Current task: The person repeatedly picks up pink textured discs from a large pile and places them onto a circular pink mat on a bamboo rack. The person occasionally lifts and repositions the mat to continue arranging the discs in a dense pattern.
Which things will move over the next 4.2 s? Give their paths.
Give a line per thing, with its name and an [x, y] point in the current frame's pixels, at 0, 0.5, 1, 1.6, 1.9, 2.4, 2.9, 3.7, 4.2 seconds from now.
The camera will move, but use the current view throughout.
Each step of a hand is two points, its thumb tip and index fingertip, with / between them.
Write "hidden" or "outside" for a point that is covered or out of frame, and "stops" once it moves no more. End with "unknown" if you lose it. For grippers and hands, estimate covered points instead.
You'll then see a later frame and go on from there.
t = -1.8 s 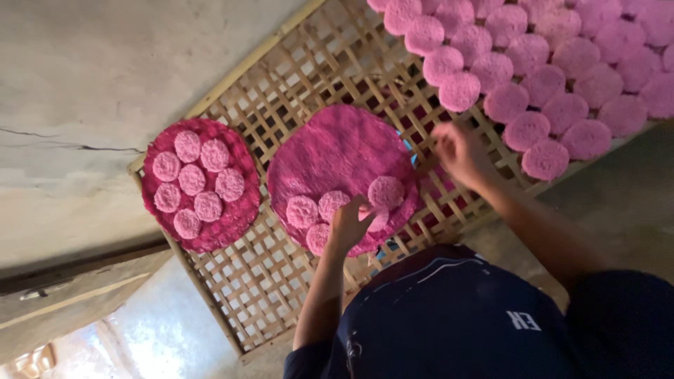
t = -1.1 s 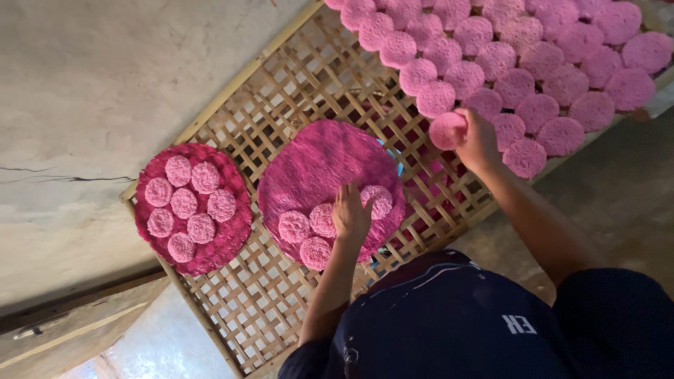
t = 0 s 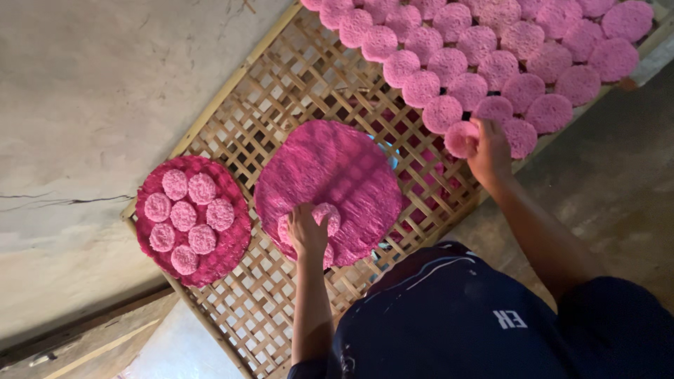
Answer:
pink textured disc: [326, 219] [412, 206] [486, 161] [480, 161] stops
pink textured disc: [288, 228] [288, 228] [295, 224] [372, 177] [349, 35] [279, 3] [276, 13] stops
pink textured disc: [324, 254] [324, 254] [324, 254] [324, 254] [324, 254] [310, 236] [279, 102] [294, 36] [294, 36]
left hand: [327, 217]/[312, 208] [395, 220]/[385, 209] [293, 227]/[273, 221] [365, 210]/[342, 195] [328, 257]/[303, 246] [322, 241]/[319, 238] [315, 126]/[300, 120] [350, 200]/[322, 187] [330, 197]/[304, 187]
right hand: [470, 135]/[472, 118] [424, 202]/[414, 203] [492, 159]/[502, 149] [370, 172]/[364, 180] [352, 38]/[353, 28] outside [300, 106]/[302, 113] [314, 120]/[307, 95] [334, 136]/[327, 133]

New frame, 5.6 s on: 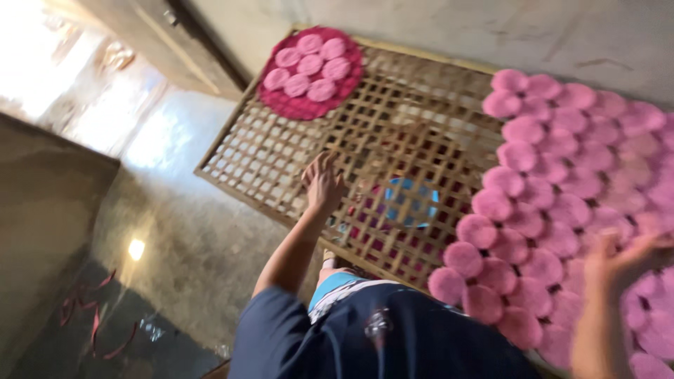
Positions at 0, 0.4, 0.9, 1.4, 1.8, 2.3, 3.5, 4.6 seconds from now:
crimson round mat: [311, 73] [342, 73] [337, 77] [340, 78] [383, 174] [393, 182] stops
pink textured disc: [310, 44] [310, 44] [310, 44] [310, 44] [310, 44] [362, 142] [460, 146] [553, 163]
pink textured disc: [333, 48] [333, 48] [333, 48] [333, 48] [333, 48] [394, 134] [559, 137] [559, 137]
pink textured disc: [336, 69] [336, 69] [336, 69] [336, 69] [336, 69] [336, 69] hidden [490, 190]
pink textured disc: [321, 91] [321, 91] [321, 91] [321, 91] [321, 91] [321, 91] [321, 91] [430, 189]
left hand: [343, 176]/[334, 155] [342, 125]/[339, 114] [351, 133]/[348, 120] [357, 129]/[354, 121] [398, 198]/[408, 182] [355, 144]/[350, 138] [452, 154]/[453, 140] [436, 197]/[445, 181]
right hand: [579, 231]/[605, 219] [442, 224]/[447, 215] [448, 234]/[453, 224] [449, 236]/[455, 225] [421, 169]/[425, 161] [384, 140]/[388, 134] [478, 154]/[465, 152] [496, 193]/[497, 192]

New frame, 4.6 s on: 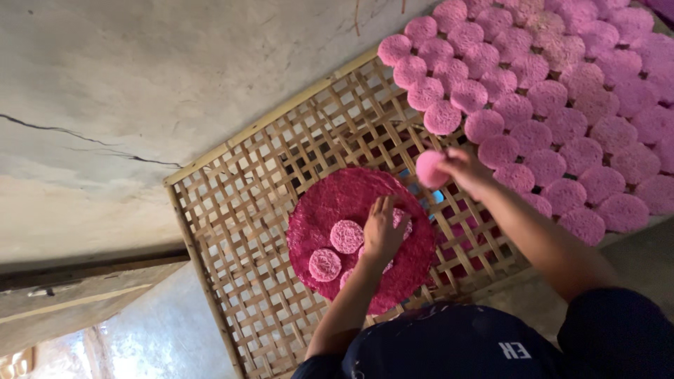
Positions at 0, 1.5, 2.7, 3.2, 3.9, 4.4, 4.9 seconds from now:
crimson round mat: [361, 240] [361, 240] [361, 240] [361, 240] [372, 222] [377, 226] [362, 224]
pink textured disc: [432, 168] [463, 127] stops
pink textured disc: [398, 223] [478, 154] stops
pink textured disc: [377, 254] [377, 254] [449, 237] [501, 208] [511, 210] stops
pink textured disc: [349, 279] [349, 279] [349, 279] [375, 276] [511, 234] [532, 240] hidden
pink textured disc: [324, 264] [324, 264] [324, 264] [324, 264] [324, 264] [324, 264] [376, 207]
pink textured disc: [347, 236] [370, 230] [496, 184] stops
left hand: [406, 217]/[399, 200] [382, 224]/[374, 230] [407, 267]/[403, 251] [381, 273]/[374, 268] [330, 236]/[311, 221] [317, 242]/[309, 241] [312, 249]/[311, 238]
right hand: [437, 164]/[436, 162] [429, 213]/[428, 208] [457, 236]/[454, 228] [496, 219]/[517, 200] [515, 236]/[523, 233] [409, 255]/[408, 241] [378, 199]/[374, 194]

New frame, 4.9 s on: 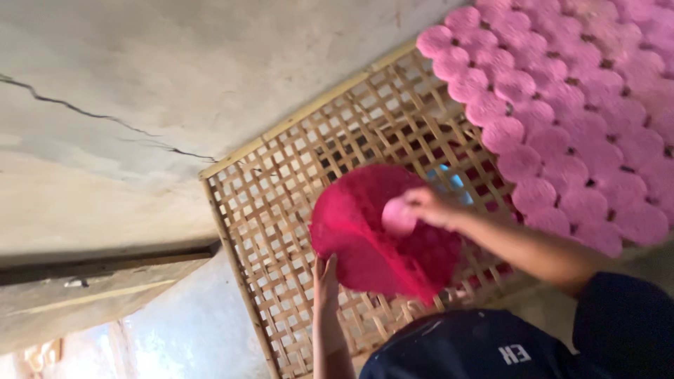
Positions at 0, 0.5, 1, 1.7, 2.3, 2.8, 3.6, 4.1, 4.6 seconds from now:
crimson round mat: [384, 232] [388, 229] [386, 225] [451, 179] outside outside [598, 53] stops
pink textured disc: [399, 216] [396, 62] [401, 78] stops
left hand: [333, 256]/[332, 244] [332, 258]/[332, 251] [338, 250]/[335, 239] [485, 179]/[480, 162] outside outside outside outside outside
right hand: [404, 207]/[399, 203] [403, 54]/[402, 42] [389, 109]/[388, 105] [645, 273]/[648, 257] outside outside outside outside outside

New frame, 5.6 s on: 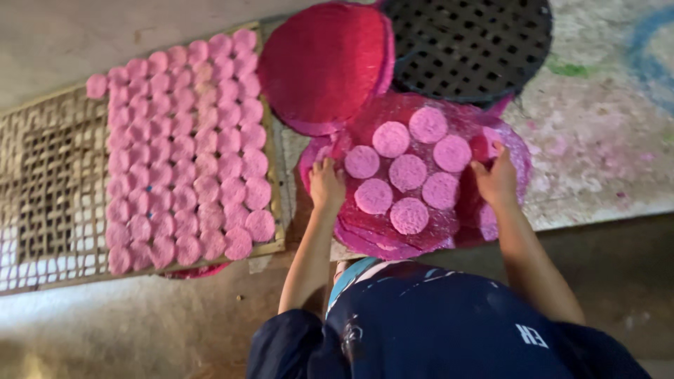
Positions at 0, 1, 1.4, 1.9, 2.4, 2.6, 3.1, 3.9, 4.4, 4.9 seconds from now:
crimson round mat: [413, 172] [245, 236] [73, 263] outside outside outside outside stops
pink textured disc: [428, 124] [202, 202] [2, 229] outside outside outside outside [157, 0] outside outside
pink textured disc: [391, 139] [197, 212] [44, 237] outside outside outside [34, 104] outside [0, 19] [108, 24]
pink textured disc: [452, 153] [254, 205] [79, 219] outside [10, 78] [27, 86] [37, 87] [51, 87] [45, 91] [38, 94]
pink textured disc: [408, 173] [202, 254] [40, 275] outside outside outside outside stops
pink textured disc: [440, 191] [250, 259] [86, 265] [3, 177] outside [12, 122] [20, 127] stops
pink textured disc: [409, 216] [219, 300] [74, 311] outside outside outside outside stops
left hand: [341, 171]/[333, 162] [168, 223]/[160, 217] [17, 257]/[12, 252] outside outside outside [16, 100]/[13, 91] outside [38, 43]/[35, 32] [45, 100]/[40, 87]
right hand: [475, 163]/[492, 150] [318, 185]/[324, 189] [159, 176]/[160, 179] [77, 118]/[83, 116] [92, 80]/[97, 71] [69, 81]/[66, 70] [46, 94]/[38, 86] [177, 5]/outside [89, 41]/[94, 46] [161, 36]/[162, 20]

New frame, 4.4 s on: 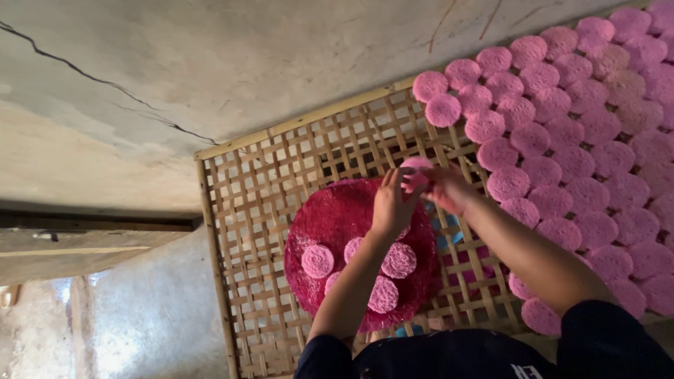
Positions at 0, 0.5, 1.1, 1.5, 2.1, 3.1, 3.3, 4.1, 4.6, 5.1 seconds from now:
crimson round mat: [361, 255] [361, 255] [361, 255] [361, 255] [361, 255] [361, 255] [361, 255] [361, 255] [361, 255] [345, 239]
pink textured disc: [416, 174] [449, 144] [456, 156] [456, 156] [456, 156] [456, 156] [456, 156] [456, 156] [456, 156] hidden
pink textured disc: [395, 222] [393, 227] [443, 190] [459, 175] stops
pink textured disc: [356, 251] [356, 251] [356, 251] [362, 261] [451, 203] [463, 199] stops
pink textured disc: [398, 260] [398, 260] [398, 260] [398, 260] [398, 260] [469, 234] [472, 229] [464, 218] stops
pink textured disc: [381, 294] [381, 294] [381, 294] [381, 294] [381, 294] [381, 294] [375, 289] [451, 256] [473, 262] [466, 261]
left hand: [416, 183]/[407, 173] [384, 230]/[376, 218] [414, 236]/[406, 221] [357, 256]/[347, 247] [385, 258]/[372, 237] [381, 289]/[377, 260] [373, 285]/[369, 267] [450, 261]/[443, 243] [453, 255]/[451, 243] [298, 256]/[282, 250]
right hand: [426, 165]/[416, 167] [454, 137]/[458, 122] [448, 187]/[444, 180] [465, 173]/[471, 152] [455, 203]/[459, 201] [473, 235]/[478, 218] [479, 228]/[488, 207] [471, 249]/[455, 249] [477, 265]/[485, 246] [424, 283]/[424, 266]

